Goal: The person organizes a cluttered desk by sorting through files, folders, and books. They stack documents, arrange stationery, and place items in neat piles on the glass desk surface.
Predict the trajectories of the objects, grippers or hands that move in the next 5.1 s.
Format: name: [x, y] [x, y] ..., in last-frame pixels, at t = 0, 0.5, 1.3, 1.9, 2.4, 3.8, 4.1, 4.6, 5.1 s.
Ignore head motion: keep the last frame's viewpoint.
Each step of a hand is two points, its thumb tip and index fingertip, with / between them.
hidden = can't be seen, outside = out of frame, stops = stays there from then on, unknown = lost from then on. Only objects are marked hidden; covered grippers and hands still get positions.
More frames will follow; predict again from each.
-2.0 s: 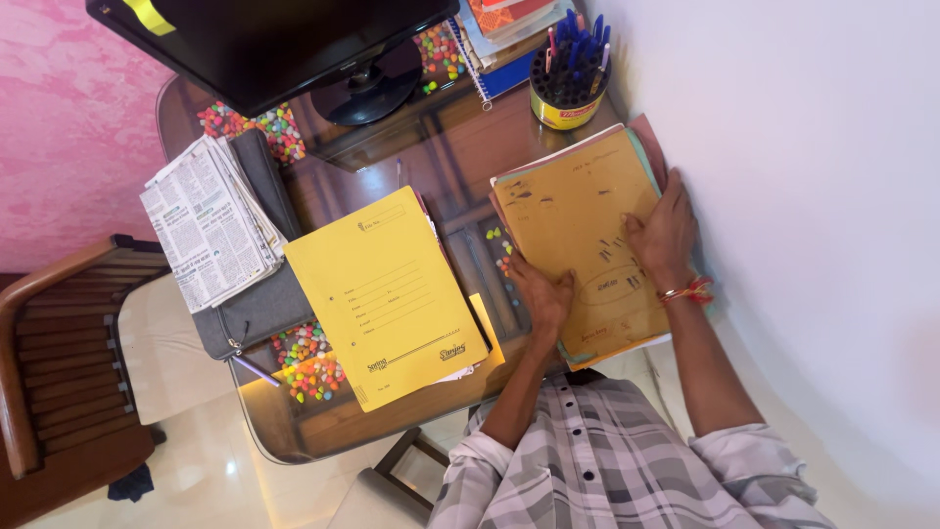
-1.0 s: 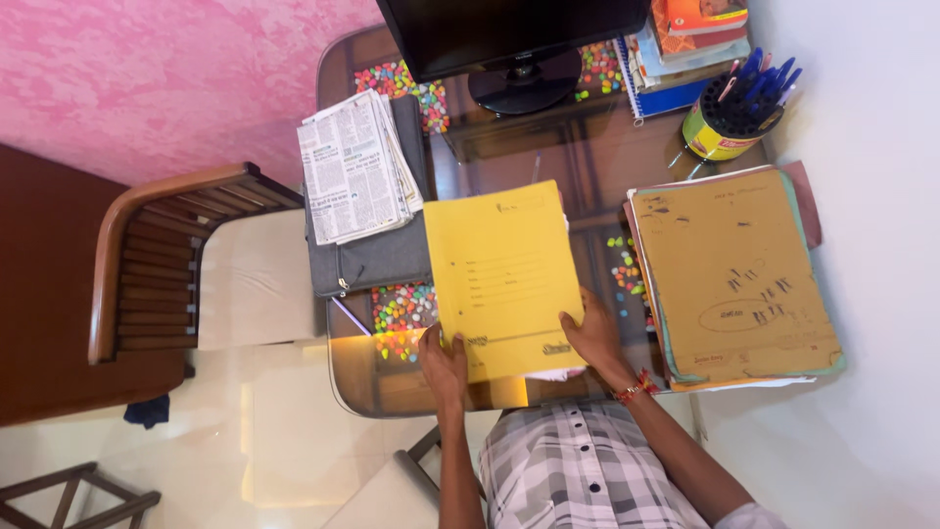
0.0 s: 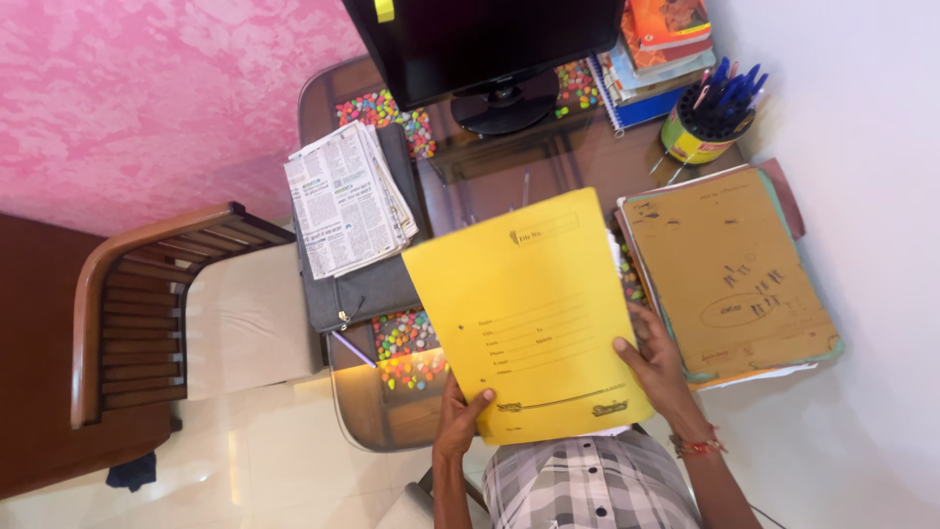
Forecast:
yellow file folder: [532, 320] [780, 358] [766, 246] [741, 274] [757, 272] [664, 251] stops
pink file folder: hidden [514, 319] [514, 319] [514, 319] [514, 319] [632, 253] [600, 266] [644, 258] [747, 278]
left hand: [491, 389]/[479, 360] [630, 344]/[635, 324] [712, 309]/[678, 277] [703, 326]/[664, 289] [704, 328]/[663, 288] [494, 316]/[484, 311] [501, 309]/[487, 296] [558, 323]/[548, 302] [692, 342]/[683, 322]
right hand: [617, 343]/[624, 308] [831, 353]/[840, 331] [874, 274]/[896, 261] [816, 262]/[839, 242] [745, 301]/[764, 269] [640, 302]/[663, 283] [630, 311]/[647, 294] [701, 309]/[726, 289] [834, 293]/[862, 265]

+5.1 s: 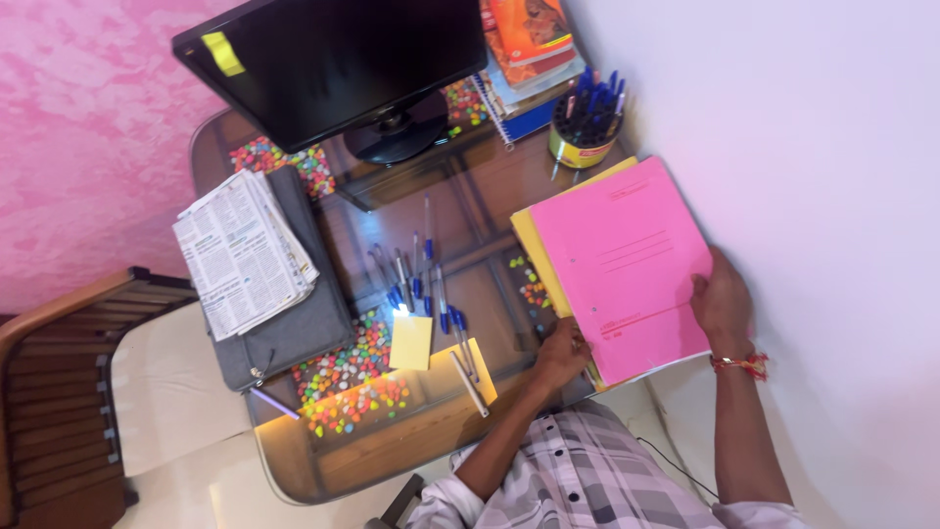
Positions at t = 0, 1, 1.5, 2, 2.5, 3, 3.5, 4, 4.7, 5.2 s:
round pen holder with pens: [585, 129] [585, 129] [590, 110] [581, 106] [513, 237] [509, 286] [506, 288] [498, 286] stops
purple pen: [275, 403] [275, 403] [275, 403] [275, 403] [275, 403] [275, 403] [275, 403] [287, 395] [463, 373] [513, 313]
left hand: [587, 343]/[578, 324] [577, 315]/[545, 292] [516, 275]/[495, 258] [496, 240]/[481, 221] [469, 292]/[453, 243] [474, 335]/[462, 288] [434, 358]/[428, 331] [300, 410]/[290, 415] [455, 374]/[457, 353] [459, 393]/[472, 376]
right hand: [695, 276]/[714, 246] [662, 247]/[697, 213] [572, 152]/[639, 88] [549, 128]/[604, 76] [483, 276]/[523, 206] [481, 326]/[520, 266] [485, 326]/[531, 277] [496, 353]/[505, 333] [474, 366]/[466, 349] [516, 313]/[516, 296]

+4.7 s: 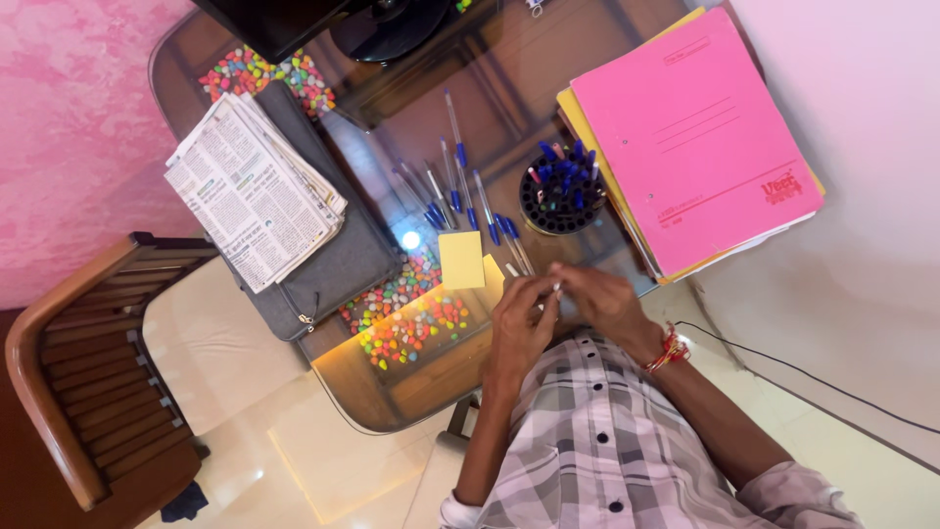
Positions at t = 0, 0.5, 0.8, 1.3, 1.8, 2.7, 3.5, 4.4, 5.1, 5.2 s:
purple pen: [552, 291] [598, 218] [594, 213] hidden hidden hidden hidden hidden hidden hidden
white pen: [513, 272] [535, 295] [548, 297] [601, 266] [630, 209] [603, 212] stops
blue-capped pen: [520, 245] [520, 245] [520, 245] [520, 245] [519, 228] [557, 257] [565, 221] [558, 230] stops
blue-capped pen: [511, 242] [511, 242] [511, 242] [511, 242] [511, 242] [511, 242] [527, 249] [529, 220] hidden hidden
left hand: [555, 292]/[556, 270] [535, 313]/[548, 294] [539, 303]/[543, 291] [590, 282]/[590, 268] [535, 257]/[522, 250] [563, 276]/[558, 266] [538, 268]/[523, 265] [541, 222]/[531, 219] [485, 237]/[479, 228] [483, 226]/[478, 225]
right hand: [568, 281]/[560, 264] [609, 216]/[612, 196] [620, 229]/[603, 210] [598, 271]/[595, 251] [641, 212]/[649, 200] [581, 267]/[573, 231] [566, 225]/[564, 202] [592, 258]/[584, 249] [578, 270]/[567, 260] [566, 276]/[552, 267]

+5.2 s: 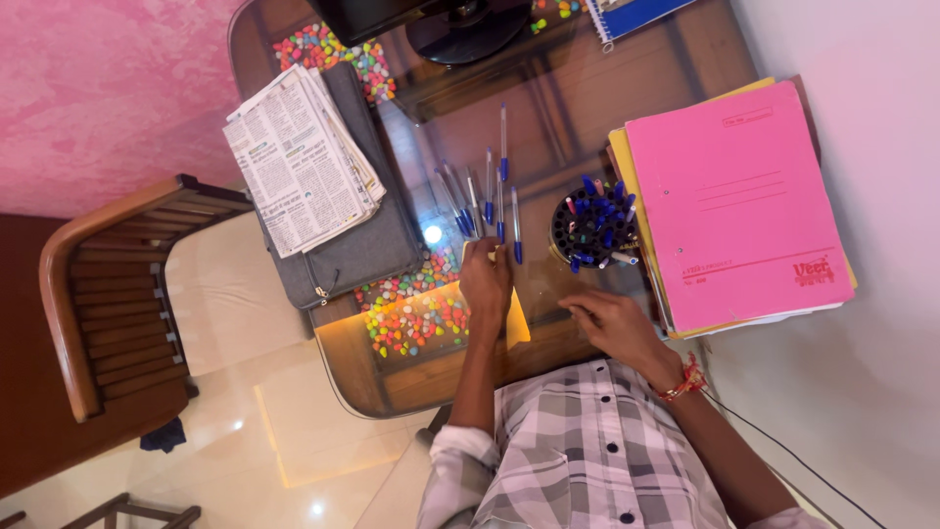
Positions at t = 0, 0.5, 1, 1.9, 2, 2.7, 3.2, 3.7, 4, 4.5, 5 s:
blue-capped pen: [515, 225] [499, 264] [531, 239] [558, 223] [558, 224] hidden hidden hidden hidden hidden hidden
blue-capped pen: [489, 188] [489, 188] [489, 188] [505, 182] [502, 182] [491, 207] [528, 211] [573, 214] hidden hidden hidden
blue-capped pen: [499, 212] [499, 212] [499, 212] [499, 212] [499, 212] [499, 212] [499, 212] [499, 212] [499, 212] [499, 195] [486, 184]
left hand: [505, 245]/[500, 242] [503, 261]/[492, 260] [542, 247]/[536, 225] [497, 213]/[488, 210] [495, 211]/[488, 208] [489, 215]/[491, 195] [512, 213]/[517, 191] [546, 217]/[571, 188] [553, 214]/[556, 178] [512, 224]/[504, 222] [511, 221]/[501, 220]
right hand: [575, 311]/[563, 299] [563, 303]/[544, 287] [550, 245]/[541, 219] [573, 235]/[553, 215] [578, 244]/[550, 221] [608, 216]/[581, 195] [616, 231]/[593, 218] [579, 225]/[579, 203] [565, 234]/[568, 210] [515, 143]/[524, 139] [515, 163]/[528, 147]

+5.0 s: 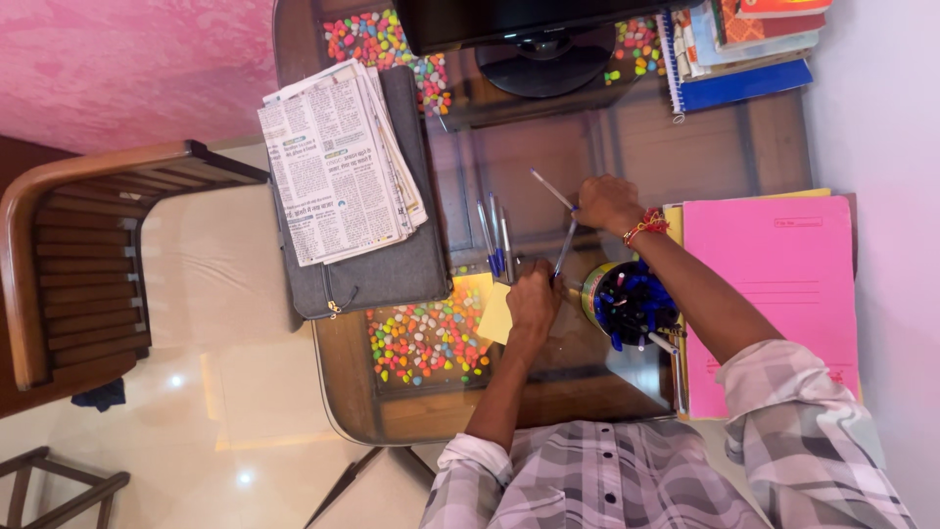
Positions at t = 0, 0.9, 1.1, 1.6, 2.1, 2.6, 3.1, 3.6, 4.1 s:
blue-capped pen: [564, 250] [833, 391] [889, 432] [902, 462] [896, 465] [936, 506] hidden hidden hidden
blue-capped pen: [557, 194] [733, 311] [725, 328] [696, 339] [665, 331] [666, 335] hidden hidden hidden
left hand: [559, 276]/[549, 273] [614, 282]/[610, 254] [628, 292]/[625, 265] [638, 298]/[638, 272] [645, 299]/[648, 276] [650, 311]/[659, 290] [657, 313]/[648, 313] [669, 313]/[638, 297] [501, 277]/[490, 278]
right hand: [574, 215]/[590, 202] [761, 321]/[786, 306] [751, 330]/[770, 314] [698, 343]/[709, 328] [671, 348]/[670, 329] [676, 352]/[671, 335] [684, 347]/[685, 334] [690, 364]/[694, 362] [533, 306]/[537, 293]

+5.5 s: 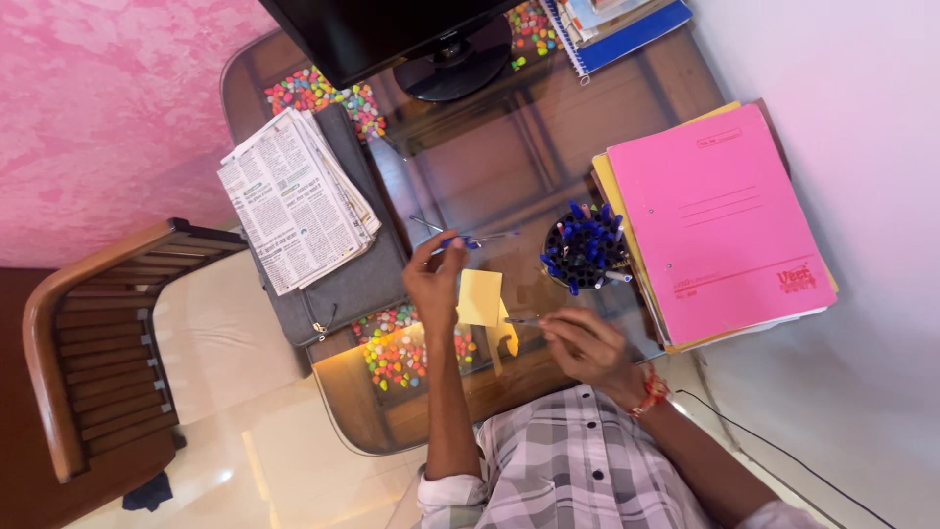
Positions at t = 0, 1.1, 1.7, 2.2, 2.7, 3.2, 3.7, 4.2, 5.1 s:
silver pen: [532, 320] [582, 235] [558, 226] [551, 218] [553, 226] [559, 229] hidden hidden hidden
blue-capped pen: [436, 229] [436, 229] [443, 241] [435, 241] [442, 247] [492, 246] [547, 259] [565, 256] hidden
left hand: [458, 244]/[452, 234] [481, 235]/[483, 210] [445, 261]/[446, 238] [447, 255]/[444, 240] [448, 254]/[444, 247] [486, 244]/[480, 236] [548, 265]/[541, 252] [562, 266]/[555, 251] [551, 263]/[528, 230]
right hand: [552, 330]/[546, 322] [602, 247]/[608, 237] [564, 236]/[559, 222] [566, 228]/[563, 211] [564, 237]/[559, 222] [573, 247]/[561, 231] [616, 251]/[606, 238] [613, 258]/[604, 243] [569, 302]/[595, 243]

